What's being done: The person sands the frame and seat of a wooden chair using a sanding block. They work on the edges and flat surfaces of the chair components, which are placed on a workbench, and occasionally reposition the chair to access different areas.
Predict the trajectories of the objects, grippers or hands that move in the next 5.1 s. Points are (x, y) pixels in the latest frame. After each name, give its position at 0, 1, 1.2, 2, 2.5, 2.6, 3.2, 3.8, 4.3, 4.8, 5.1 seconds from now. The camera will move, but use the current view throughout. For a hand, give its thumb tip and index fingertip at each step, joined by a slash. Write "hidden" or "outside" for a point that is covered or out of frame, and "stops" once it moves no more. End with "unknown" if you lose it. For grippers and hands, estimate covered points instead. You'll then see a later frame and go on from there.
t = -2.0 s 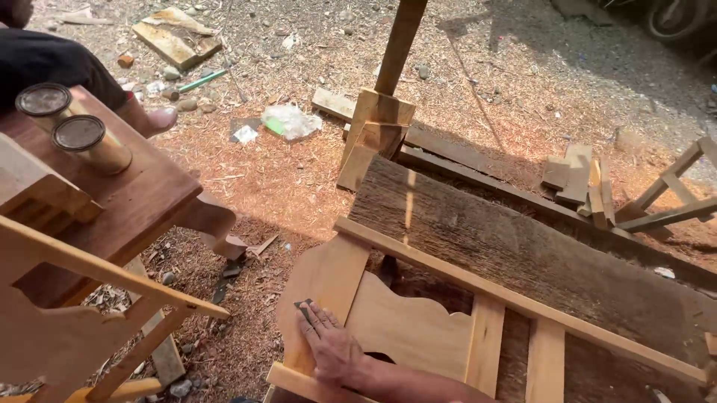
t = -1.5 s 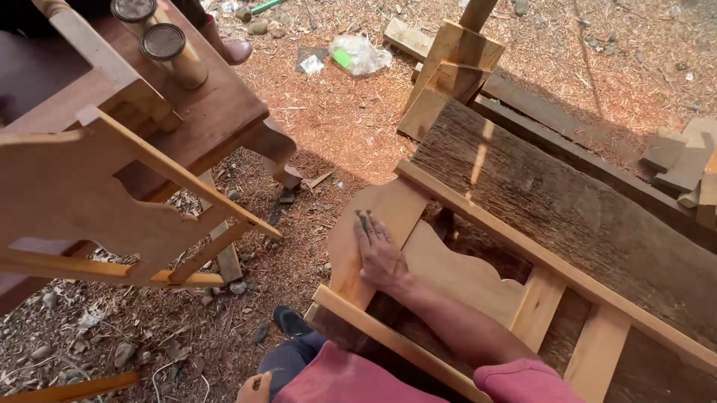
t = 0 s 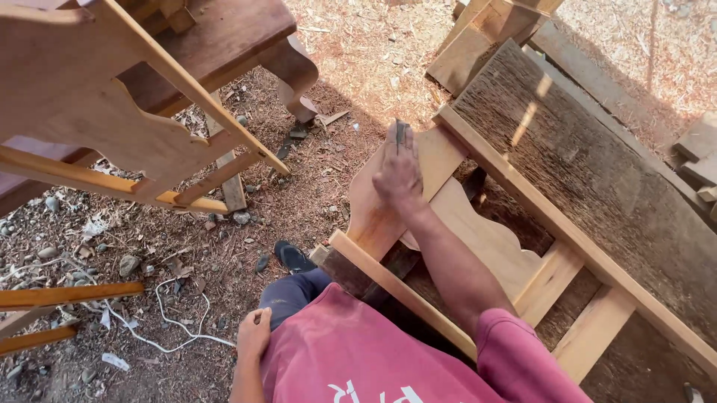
small dark folded sandpaper pad: (400, 131) (411, 155) (388, 201) (415, 168) (400, 190) (413, 185) (447, 142) (444, 147) (436, 147) (417, 140) (389, 159)
left hand: (267, 306)/(266, 310) (270, 307)/(267, 310) (269, 308)/(266, 312) (359, 234)/(338, 207) (362, 236)/(350, 220) (361, 237)/(350, 220) (359, 235)/(350, 221) (359, 236)/(349, 221) (345, 233)/(346, 219) (340, 235)/(345, 217) (338, 236)/(346, 218)
right hand: (386, 177)/(392, 128) (389, 184)/(404, 148) (376, 240)/(383, 189) (400, 201)/(413, 152) (381, 225)/(398, 178) (392, 221)/(406, 172) (422, 180)/(444, 136) (423, 192)/(435, 143) (417, 199)/(425, 146) (396, 182)/(404, 136) (380, 200)/(375, 158)

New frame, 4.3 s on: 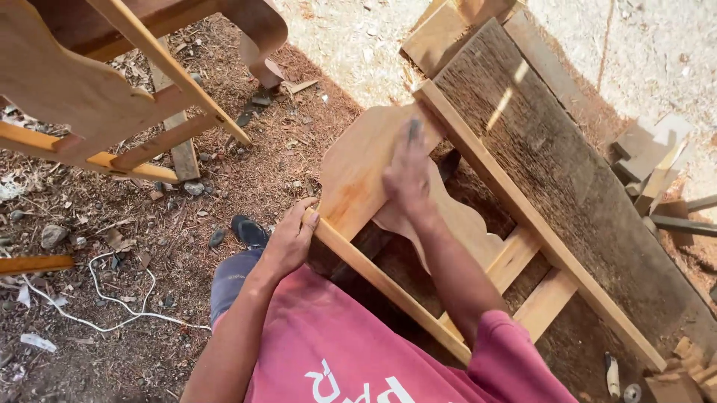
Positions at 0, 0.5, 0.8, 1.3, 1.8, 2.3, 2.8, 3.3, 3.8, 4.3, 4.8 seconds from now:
small dark folded sandpaper pad: (413, 130) (395, 121) (364, 139) (351, 127) (378, 106) (393, 104) (405, 120) (329, 210) (335, 213) (355, 236) (348, 224)
right hand: (391, 183)/(402, 128) (370, 164)/(382, 116) (352, 181)/(350, 137) (337, 174)/(339, 124) (358, 151)/(366, 101) (361, 154)/(379, 106) (378, 178)/(391, 121) (339, 267)/(320, 215) (340, 271)/(324, 216) (358, 293)/(342, 232) (360, 285)/(343, 223)

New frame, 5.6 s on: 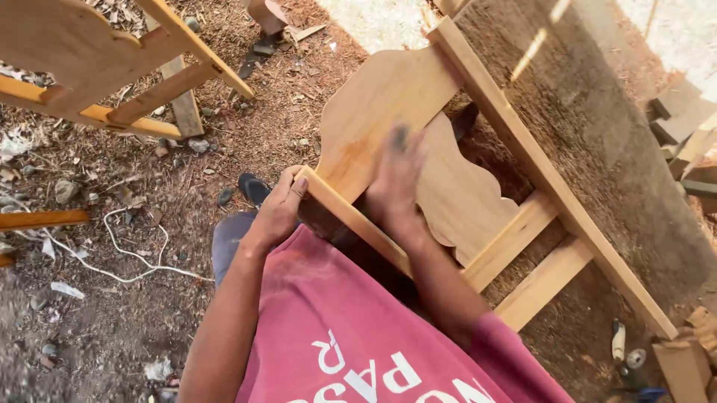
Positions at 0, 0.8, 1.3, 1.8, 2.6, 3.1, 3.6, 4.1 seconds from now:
small dark folded sandpaper pad: (400, 138) (419, 125) (404, 133) (375, 165) (444, 95) (412, 172) (370, 156) (352, 192)
left hand: (303, 185)/(310, 174) (246, 218)/(245, 219) (155, 234)/(157, 250) (113, 148)/(116, 160) (265, 48)/(257, 51) (483, 23)/(490, 16) (480, 141)/(507, 159) (476, 140)/(493, 151)
right hand: (362, 190)/(387, 138) (388, 165)/(411, 118) (372, 156)/(404, 119) (321, 168)/(379, 153) (382, 110)/(445, 89) (362, 128)/(428, 164) (378, 100)/(383, 161) (373, 137)/(367, 189)

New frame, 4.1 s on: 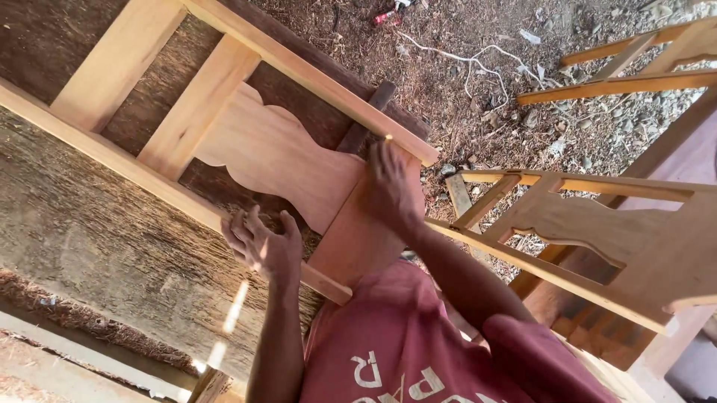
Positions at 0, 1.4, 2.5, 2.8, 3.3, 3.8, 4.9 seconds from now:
small dark folded sandpaper pad: (379, 148) (403, 164) (414, 182) (401, 213) (415, 200) (373, 255) (413, 208)
left hand: (280, 215)/(255, 208) (279, 219)/(260, 215) (275, 219)/(263, 216) (273, 219)/(262, 216) (273, 217)/(265, 216) (279, 221)/(270, 219) (283, 225)/(274, 224)
right hand: (364, 200)/(366, 153) (375, 216)/(390, 167) (382, 233)/(404, 185) (372, 266)/(393, 211) (385, 253)/(401, 202) (365, 282)/(375, 242) (410, 249)/(398, 211)

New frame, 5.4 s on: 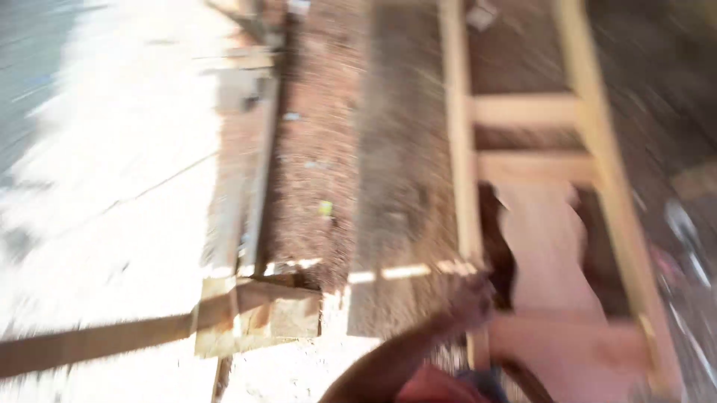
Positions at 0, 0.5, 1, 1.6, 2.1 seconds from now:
small dark folded sandpaper pad: (558, 345) (534, 315) (494, 389) (516, 384) (504, 372)
right hand: (494, 384)/(508, 342) (544, 311)/(526, 299) (602, 288)/(569, 253) (604, 294)/(562, 252) (585, 285)/(557, 251)

